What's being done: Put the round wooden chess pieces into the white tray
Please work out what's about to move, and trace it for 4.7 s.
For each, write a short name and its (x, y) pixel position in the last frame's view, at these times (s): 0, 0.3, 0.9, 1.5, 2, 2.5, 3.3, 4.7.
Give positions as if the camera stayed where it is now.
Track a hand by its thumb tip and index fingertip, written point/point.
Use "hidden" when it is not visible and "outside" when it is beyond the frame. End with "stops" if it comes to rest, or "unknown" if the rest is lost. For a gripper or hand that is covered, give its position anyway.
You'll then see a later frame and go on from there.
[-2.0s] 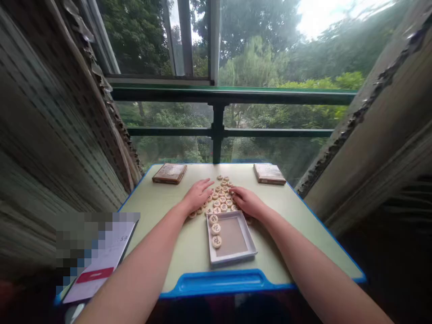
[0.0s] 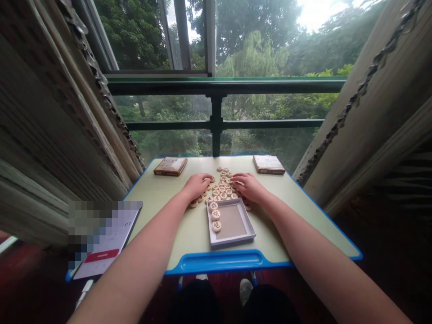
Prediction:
left hand: (209, 179)/(213, 178) (215, 183)/(217, 181) (217, 186)/(220, 186) (204, 180)/(211, 178) (208, 191)/(202, 187) (210, 192)/(207, 189) (206, 198)/(200, 194) (202, 181)/(207, 178)
right hand: (234, 183)/(229, 182) (233, 183)/(228, 180) (229, 187)/(226, 189) (238, 183)/(234, 181) (240, 189)/(236, 187) (246, 193)/(246, 193) (248, 207)/(245, 197) (234, 183)/(228, 185)

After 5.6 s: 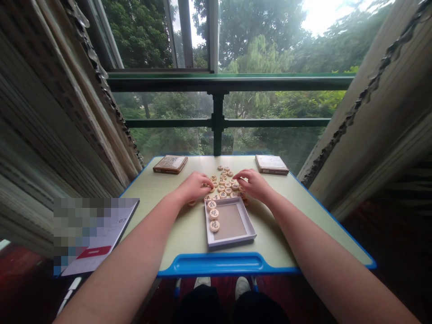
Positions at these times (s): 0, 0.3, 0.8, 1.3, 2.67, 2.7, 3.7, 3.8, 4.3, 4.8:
round wooden chess piece: hidden (203, 184) (221, 183) (223, 179) (214, 223) (214, 223) (214, 224) (218, 212) hidden hidden
round wooden chess piece: (192, 202) (192, 202) (192, 202) (192, 202) (192, 202) (192, 202) (192, 202) (192, 202) (201, 203) (214, 189)
left hand: (212, 187)/(214, 187) (205, 188)/(204, 186) (216, 184)/(221, 180) (221, 184)/(225, 176) (211, 175)/(207, 179) (211, 175)/(207, 179) (195, 192)/(188, 198) (196, 199)/(187, 203) (198, 207)/(193, 206) (213, 196)/(212, 193)
right hand: (240, 178)/(233, 179) (238, 182)/(233, 183) (223, 188)/(222, 184) (226, 182)/(225, 179) (217, 231)/(216, 222) (217, 231)/(215, 222) (217, 236)/(213, 226) (218, 217)/(216, 209) (229, 184)/(229, 177) (216, 195)/(214, 191)

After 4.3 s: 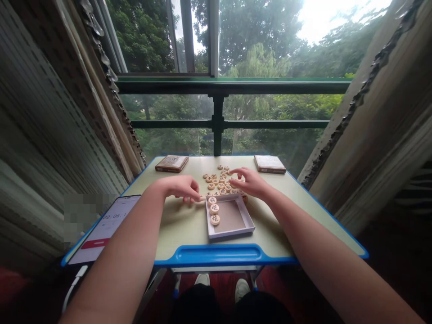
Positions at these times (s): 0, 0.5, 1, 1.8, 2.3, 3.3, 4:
round wooden chess piece: (202, 199) (214, 185) (222, 181) (229, 186) (223, 195) (214, 215) (216, 217)
left hand: (200, 201)/(194, 201) (213, 190)/(213, 188) (222, 180)/(218, 179) (221, 183)/(220, 185) (217, 178)/(215, 181) (215, 178)/(213, 180) (218, 197)/(217, 196)
right hand: (229, 181)/(229, 175) (217, 190)/(214, 186) (225, 181)/(222, 177) (230, 186)/(229, 184) (223, 201)/(220, 195) (219, 218)/(213, 212) (237, 182)/(235, 181)

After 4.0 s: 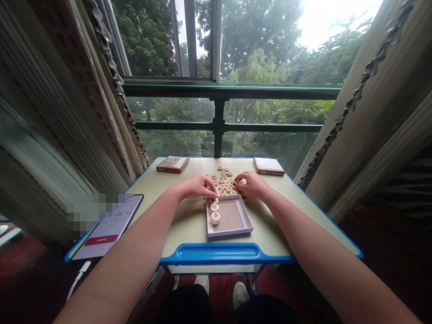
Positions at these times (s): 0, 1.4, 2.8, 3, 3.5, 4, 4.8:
round wooden chess piece: hidden (224, 183) (223, 227) (220, 228) stops
left hand: (218, 196)/(217, 196) (223, 182)/(224, 185) (211, 177)/(217, 177) (212, 178)/(217, 178) (209, 175)/(213, 177) (212, 183)/(212, 182) (216, 183)/(221, 181)
right hand: (237, 182)/(235, 181) (227, 186)/(222, 181) (228, 224)/(226, 223) (225, 227)/(225, 224) (223, 218)/(224, 216) (240, 183)/(236, 184) (232, 183)/(225, 185)

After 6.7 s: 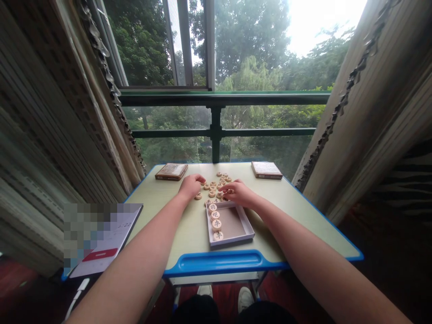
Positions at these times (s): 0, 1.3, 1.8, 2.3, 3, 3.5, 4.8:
round wooden chess piece: hidden (216, 182) (220, 182) (219, 184) (219, 231) (216, 234) (217, 235)
left hand: (197, 185)/(205, 182) (213, 184)/(215, 180) (221, 182)/(220, 184) (220, 188)/(220, 190) (205, 173)/(209, 180) (208, 175)/(209, 182) (217, 188)/(217, 181)
right hand: (224, 194)/(219, 192) (222, 186)/(223, 185) (222, 183)/(222, 176) (223, 185)/(218, 179) (225, 238)/(219, 229) (221, 240)/(215, 232) (225, 192)/(223, 189)

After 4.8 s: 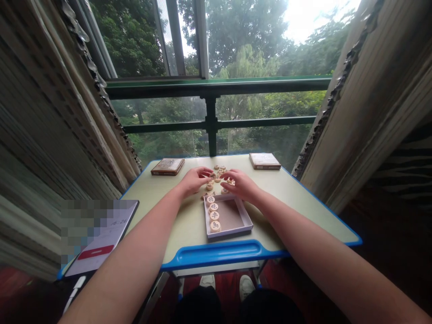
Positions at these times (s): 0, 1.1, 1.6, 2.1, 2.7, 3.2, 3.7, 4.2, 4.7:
round wooden chess piece: hidden hidden hidden hidden (221, 192) (220, 201) stops
left hand: (214, 179)/(215, 172) (216, 186)/(220, 180) (207, 184)/(214, 183) (200, 178)/(208, 180) stops
right hand: (223, 183)/(220, 180) (222, 193)/(219, 191) (223, 182)/(219, 184) (225, 180)/(222, 180) (224, 195)/(220, 190) (224, 205)/(221, 200) (225, 204)/(223, 202) (224, 202)/(222, 200) (223, 209)/(218, 209)

